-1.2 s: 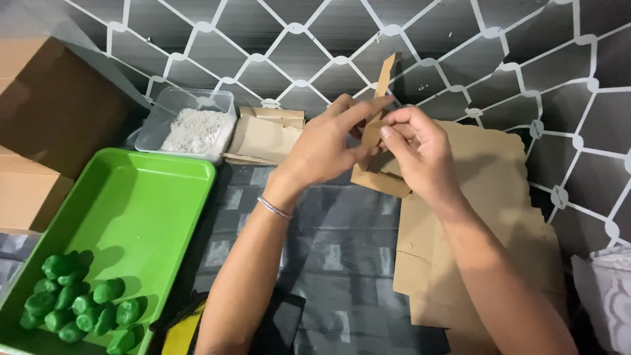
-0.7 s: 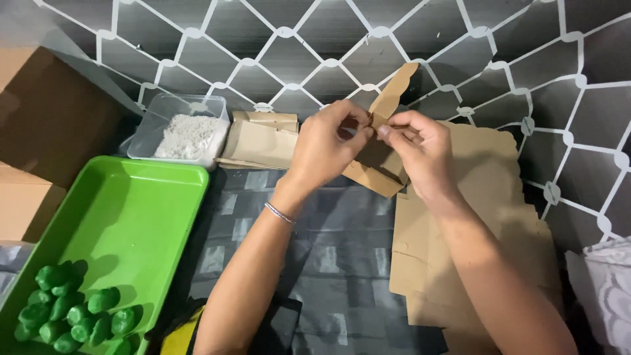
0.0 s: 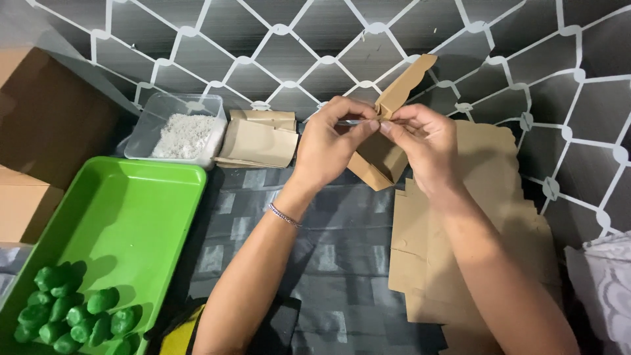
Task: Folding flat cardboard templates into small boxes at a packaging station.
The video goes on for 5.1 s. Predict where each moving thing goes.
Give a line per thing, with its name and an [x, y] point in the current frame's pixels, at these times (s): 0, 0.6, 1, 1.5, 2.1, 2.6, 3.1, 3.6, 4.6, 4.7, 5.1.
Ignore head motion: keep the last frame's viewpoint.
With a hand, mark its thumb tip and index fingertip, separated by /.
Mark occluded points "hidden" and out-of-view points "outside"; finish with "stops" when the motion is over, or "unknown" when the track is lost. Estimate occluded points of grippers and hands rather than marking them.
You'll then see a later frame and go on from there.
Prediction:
right hand: [379, 125]/[386, 120] [383, 125]/[385, 119] [381, 126]/[385, 121] [377, 131]/[382, 128] [387, 127]/[386, 124] [391, 128]/[390, 127] stops

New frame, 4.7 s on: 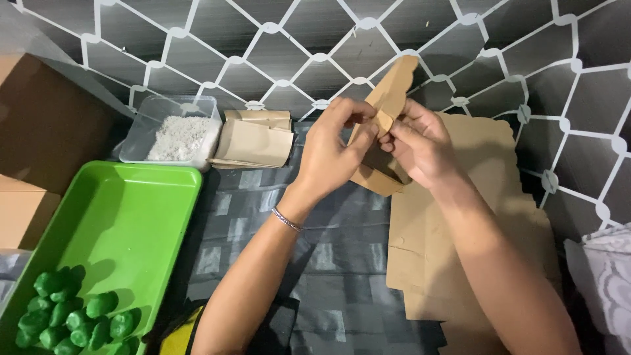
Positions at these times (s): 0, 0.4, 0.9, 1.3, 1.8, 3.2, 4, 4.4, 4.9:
small brown cardboard box: [381, 138] [382, 138] [374, 137] [373, 116] [355, 146] [366, 152] [352, 132] [349, 129] [345, 126]
left hand: [374, 126]/[372, 114] [376, 129]/[374, 118] [365, 117]/[363, 97] [340, 103]/[348, 81] [314, 100]/[330, 75] [395, 133]/[405, 124] [379, 126]/[384, 126] [381, 131]/[381, 125] [380, 131]/[377, 125]
right hand: [389, 121]/[387, 111] [388, 121]/[386, 109] [377, 134]/[373, 112] [399, 112]/[394, 91] [401, 115]/[390, 87] [399, 168]/[391, 106] [399, 136]/[412, 108] [397, 134]/[397, 126] [393, 133]/[394, 129]

